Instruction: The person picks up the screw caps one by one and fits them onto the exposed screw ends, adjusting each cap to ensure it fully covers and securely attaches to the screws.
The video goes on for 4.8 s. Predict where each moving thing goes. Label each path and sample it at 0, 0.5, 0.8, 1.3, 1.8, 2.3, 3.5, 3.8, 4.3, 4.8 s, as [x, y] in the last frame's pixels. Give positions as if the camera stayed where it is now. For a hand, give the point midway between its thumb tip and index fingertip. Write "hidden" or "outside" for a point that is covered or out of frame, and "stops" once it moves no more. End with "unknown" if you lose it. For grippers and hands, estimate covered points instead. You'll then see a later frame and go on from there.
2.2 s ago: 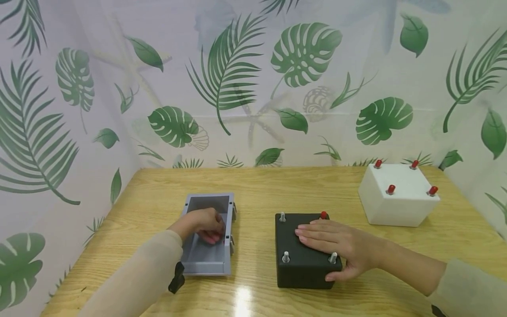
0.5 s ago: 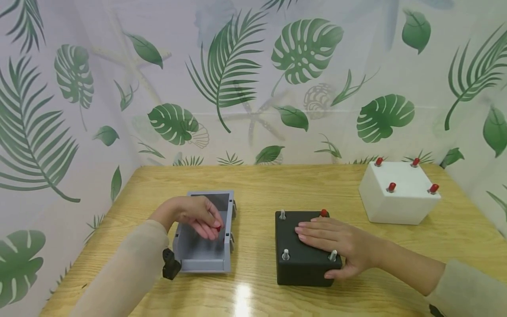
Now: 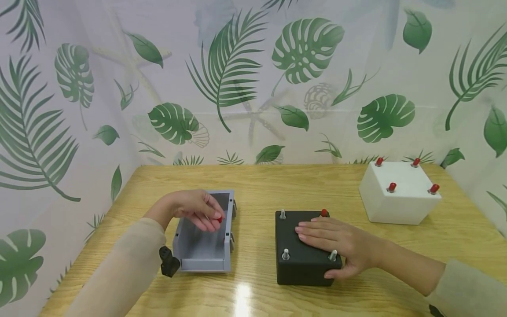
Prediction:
red screw cap: [220, 219] [224, 215] [227, 215] [237, 216] [251, 224] [266, 227] [320, 241] [330, 249] [334, 252] [334, 254]
left hand: [233, 214] [236, 210] [239, 209] [247, 209] [261, 217] [274, 219] [324, 233] [333, 241] [338, 244] [337, 243]

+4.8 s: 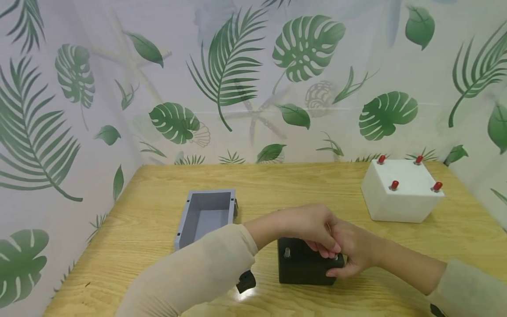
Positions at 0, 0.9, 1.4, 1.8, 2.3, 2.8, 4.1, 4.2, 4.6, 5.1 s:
left hand: [339, 242] [334, 237] [312, 217] [293, 204] [267, 200] [247, 196] [239, 204] [239, 206] [238, 212] [239, 214]
right hand: [328, 253] [321, 248] [318, 247] stops

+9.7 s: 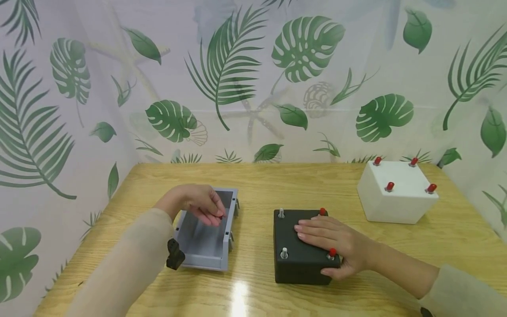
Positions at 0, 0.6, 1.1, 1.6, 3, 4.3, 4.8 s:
red screw cap: [221, 217] [226, 210] [237, 203] [254, 204] [282, 210] stops
left hand: [233, 211] [237, 204] [247, 197] [263, 197] [289, 202] [286, 202] [276, 201]

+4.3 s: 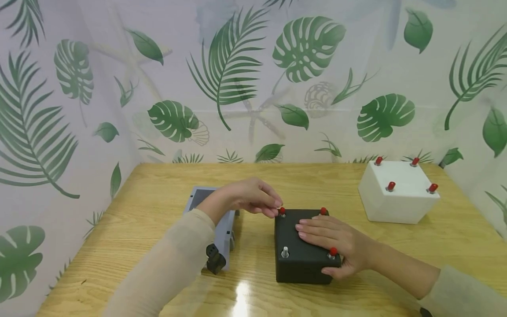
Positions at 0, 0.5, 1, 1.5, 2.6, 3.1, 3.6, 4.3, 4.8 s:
left hand: [287, 201] [277, 201] [258, 200] [238, 197] [235, 216] [236, 225] [235, 233] [233, 236] [229, 236]

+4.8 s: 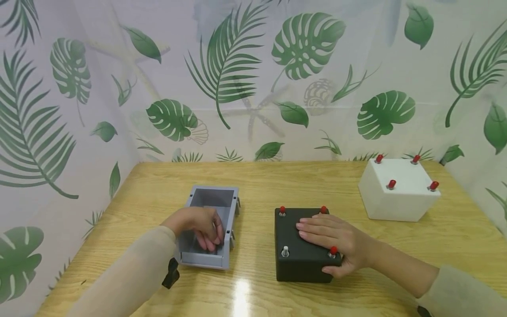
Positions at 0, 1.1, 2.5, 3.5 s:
red screw cap: [218, 242] [225, 231] [283, 245] [286, 251]
left hand: [229, 235] [237, 224] [290, 234] [294, 239]

